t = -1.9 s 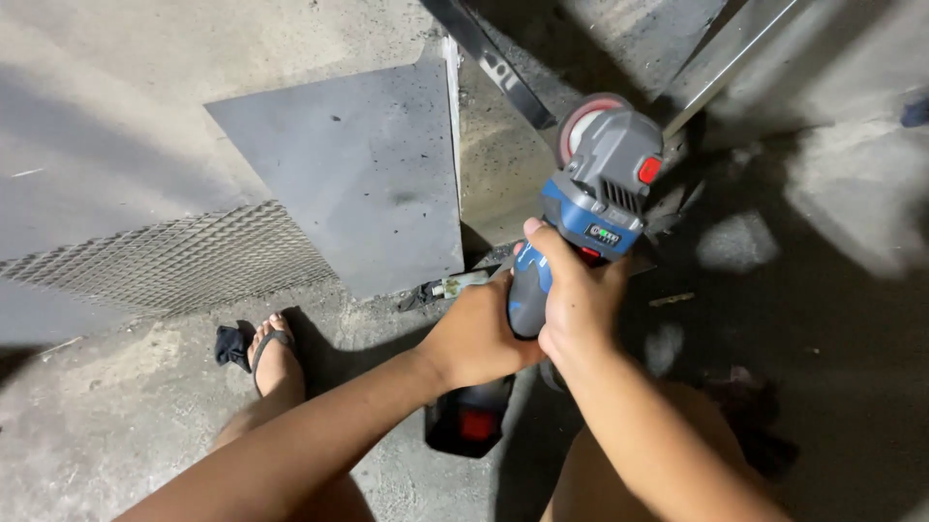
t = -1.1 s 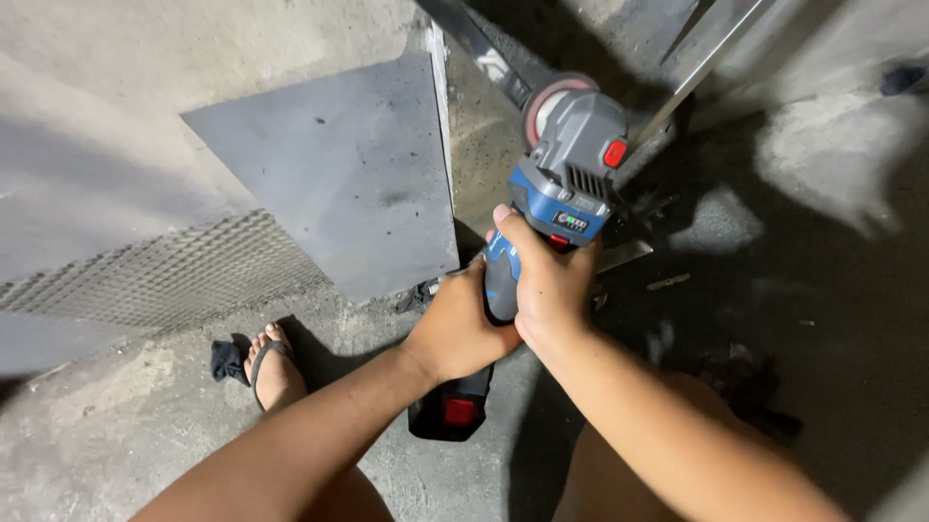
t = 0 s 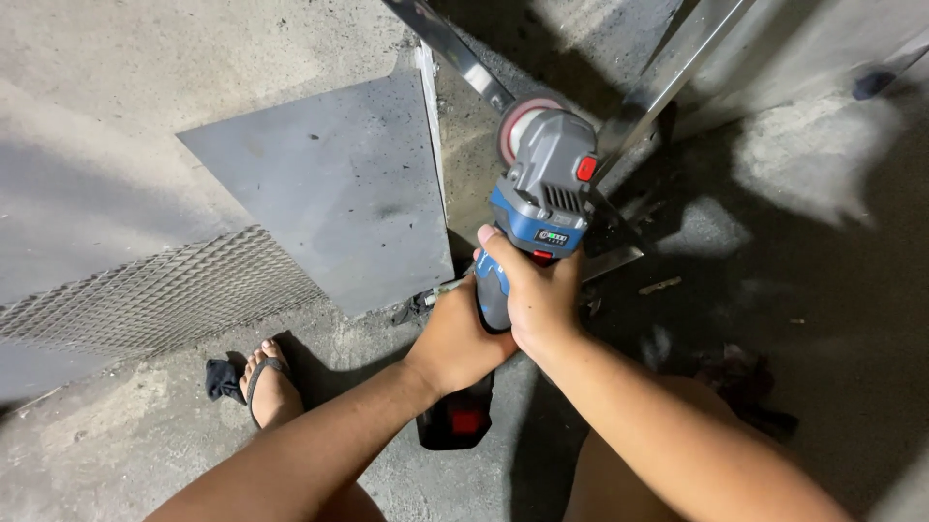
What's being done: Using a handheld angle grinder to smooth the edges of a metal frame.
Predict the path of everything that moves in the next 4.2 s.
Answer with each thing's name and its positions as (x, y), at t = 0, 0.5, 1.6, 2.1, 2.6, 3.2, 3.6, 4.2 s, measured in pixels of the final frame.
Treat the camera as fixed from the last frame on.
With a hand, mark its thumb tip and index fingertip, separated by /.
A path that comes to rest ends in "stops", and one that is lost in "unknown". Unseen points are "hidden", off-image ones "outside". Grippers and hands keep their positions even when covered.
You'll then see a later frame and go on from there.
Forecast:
blue and gray cordless angle grinder: (515, 252) (509, 259) (495, 248) (479, 225) (470, 220) (484, 248) (498, 257) (507, 256)
left hand: (540, 327)/(507, 300) (536, 337)/(502, 307) (528, 324)/(495, 298) (516, 298)/(482, 271) (510, 298)/(478, 273) (518, 323)/(487, 301) (526, 337)/(492, 309) (534, 329)/(498, 302)
right hand: (488, 222)/(509, 217) (481, 234)/(498, 228) (457, 218)/(471, 215) (435, 206)/(457, 180) (426, 201)/(453, 161) (444, 227)/(464, 214) (469, 230)/(486, 224) (483, 227)/(502, 222)

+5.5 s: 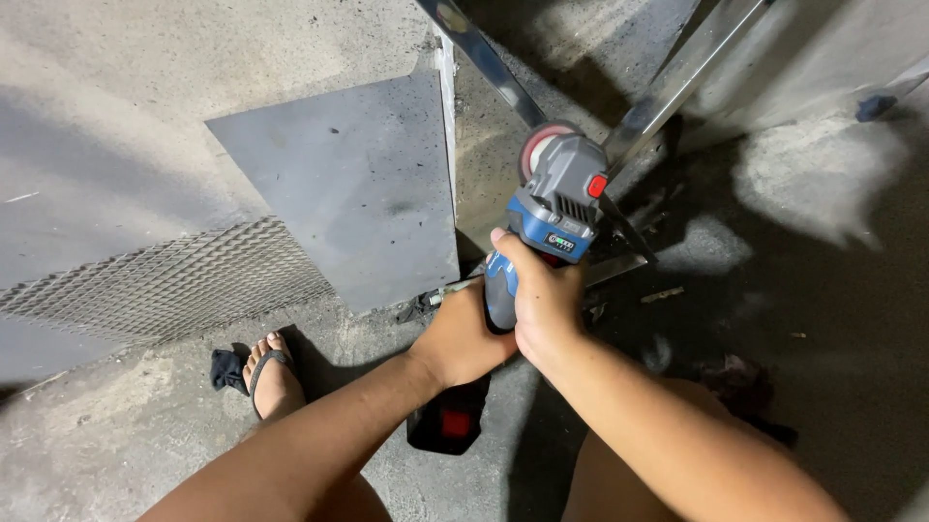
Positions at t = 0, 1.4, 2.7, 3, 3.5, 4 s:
blue and gray cordless angle grinder: (524, 257) (505, 223) (508, 232) (520, 247) (526, 258) (530, 260)
left hand: (542, 329)/(510, 308) (538, 295)/(503, 269) (539, 304)/(504, 283) (549, 316)/(511, 294) (541, 333)/(506, 313) (536, 338)/(506, 316)
right hand: (500, 228)/(523, 230) (462, 202)/(493, 176) (465, 205)/(489, 197) (488, 219)/(505, 218) (504, 227)/(518, 232) (508, 227)/(523, 237)

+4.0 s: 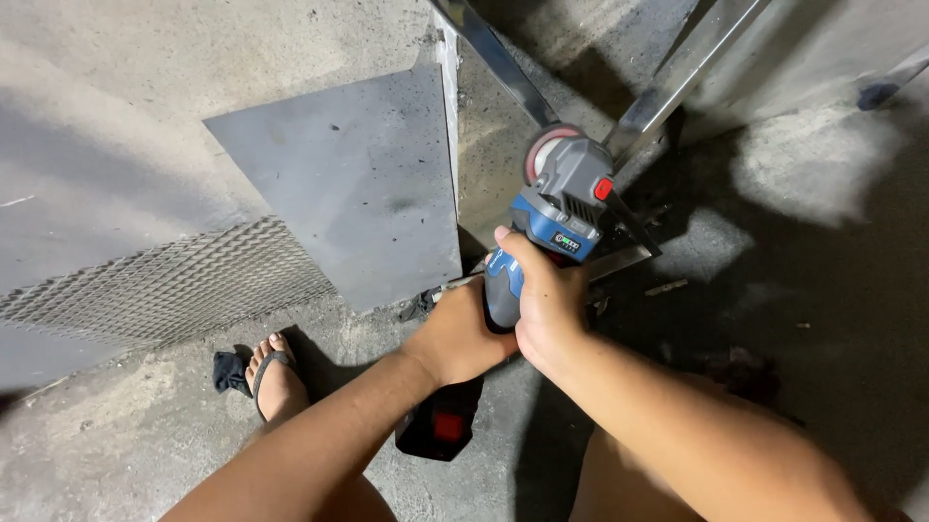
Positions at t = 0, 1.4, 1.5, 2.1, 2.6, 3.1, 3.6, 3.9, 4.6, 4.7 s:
left hand: (536, 334)/(504, 313) (537, 326)/(500, 309) (537, 324)/(498, 306) (547, 328)/(510, 306) (536, 316)/(500, 295) (543, 319)/(506, 298) (547, 319)/(508, 294) (549, 323)/(509, 302) (547, 314)/(508, 294) (547, 313)/(511, 291)
right hand: (505, 221)/(520, 232) (490, 224)/(505, 229) (485, 222)/(503, 225) (501, 224)/(515, 230) (492, 217)/(510, 216) (497, 216)/(516, 219) (504, 216)/(521, 219) (506, 219)/(526, 223) (494, 211)/(513, 214) (490, 210)/(511, 211)

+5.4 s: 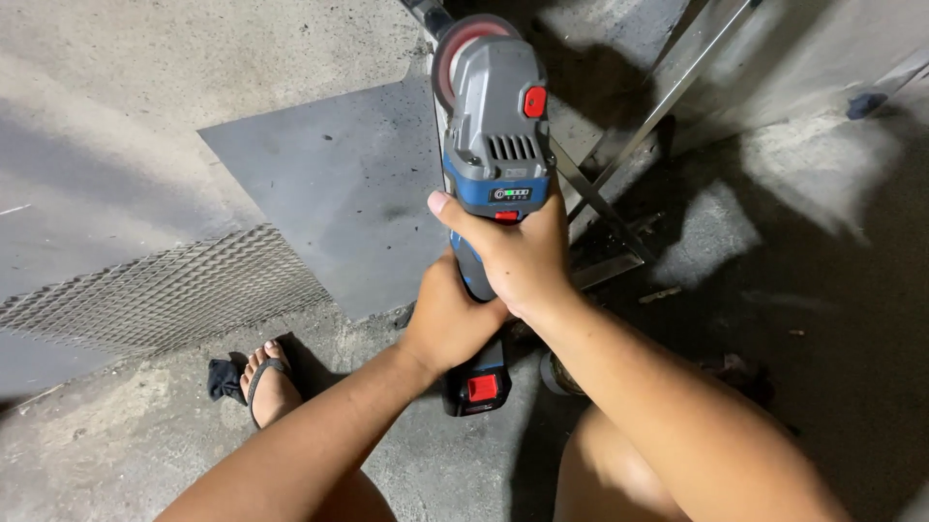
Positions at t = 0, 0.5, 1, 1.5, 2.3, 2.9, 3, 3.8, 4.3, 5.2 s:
blue and gray cordless angle grinder: (489, 213) (514, 231) (519, 245) (533, 257) (527, 255) (523, 256) (524, 262) (522, 259) (517, 253) (514, 251)
left hand: (532, 283)/(493, 268) (546, 297)/(510, 277) (549, 313)/(514, 294) (557, 328)/(523, 315) (550, 325)/(513, 306) (546, 321)/(510, 302) (546, 328)/(513, 312) (549, 328)/(512, 309) (544, 325)/(508, 306) (542, 319)/(505, 301)
right hand: (432, 203)/(467, 163) (460, 219)/(488, 196) (475, 230)/(500, 215) (495, 234)/(524, 227) (494, 229)/(509, 236) (486, 231)/(506, 231) (490, 236)/(510, 236) (484, 235)/(507, 233) (476, 233)/(500, 227) (466, 235)/(495, 220)

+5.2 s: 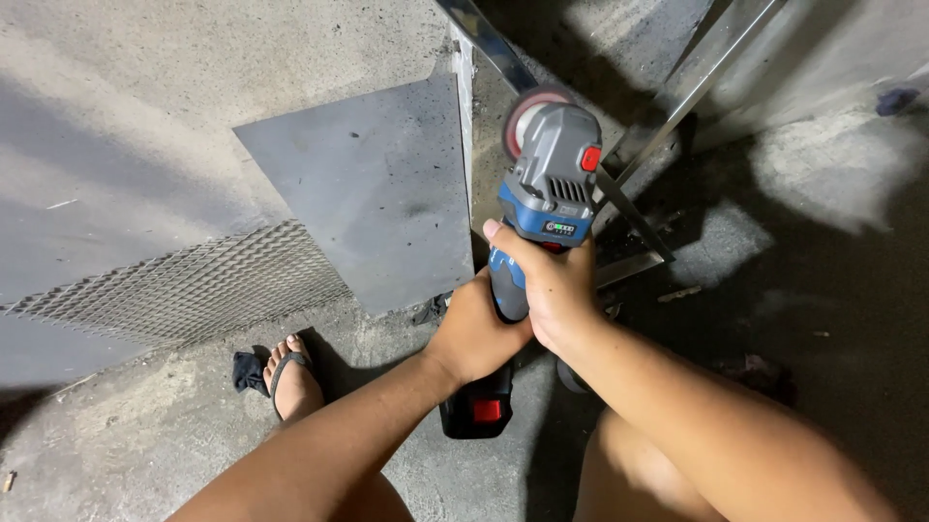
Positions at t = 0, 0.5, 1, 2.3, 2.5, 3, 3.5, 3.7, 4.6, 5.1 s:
blue and gray cordless angle grinder: (528, 244) (529, 235) (520, 210) (526, 227) (524, 216) (530, 216) (527, 221) (532, 228) (546, 255) (543, 251)
left hand: (556, 310)/(518, 293) (556, 301)/(516, 283) (552, 277)/(516, 264) (558, 295)/(520, 279) (558, 285)/(518, 273) (565, 285)/(524, 267) (565, 289)/(525, 272) (564, 298)/(525, 279) (561, 328)/(524, 307) (567, 324)/(526, 304)
right hand: (482, 226)/(510, 212) (480, 213)/(509, 200) (459, 187)/(490, 163) (474, 210)/(501, 194) (464, 197)/(493, 178) (476, 196)/(503, 186) (471, 204)/(500, 182) (484, 213)/(508, 194) (519, 223)/(534, 235) (509, 224)/(527, 230)

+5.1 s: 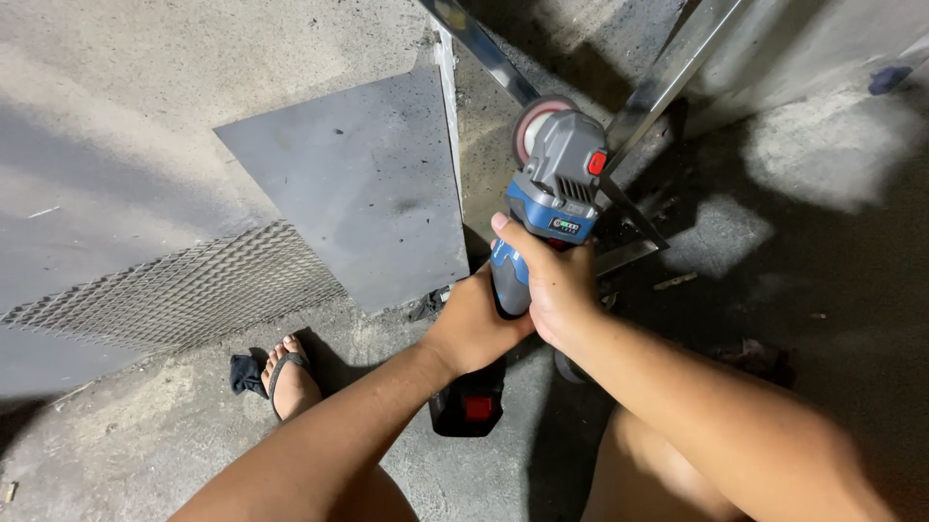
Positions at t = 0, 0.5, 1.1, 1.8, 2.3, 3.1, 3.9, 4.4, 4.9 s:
left hand: (557, 313)/(517, 294) (559, 317)/(524, 299) (565, 310)/(523, 290) (558, 305)/(515, 286) (559, 294)/(518, 278) (558, 312)/(515, 292) (554, 312)/(512, 289) (554, 310)/(511, 290) (553, 305)/(512, 285)
right hand: (494, 212)/(514, 218) (503, 218)/(524, 220) (502, 213)/(521, 220) (489, 210)/(512, 205) (476, 214)/(502, 200) (493, 221)/(513, 220) (493, 212)/(519, 211) (492, 212)/(513, 211) (486, 206)/(512, 200)

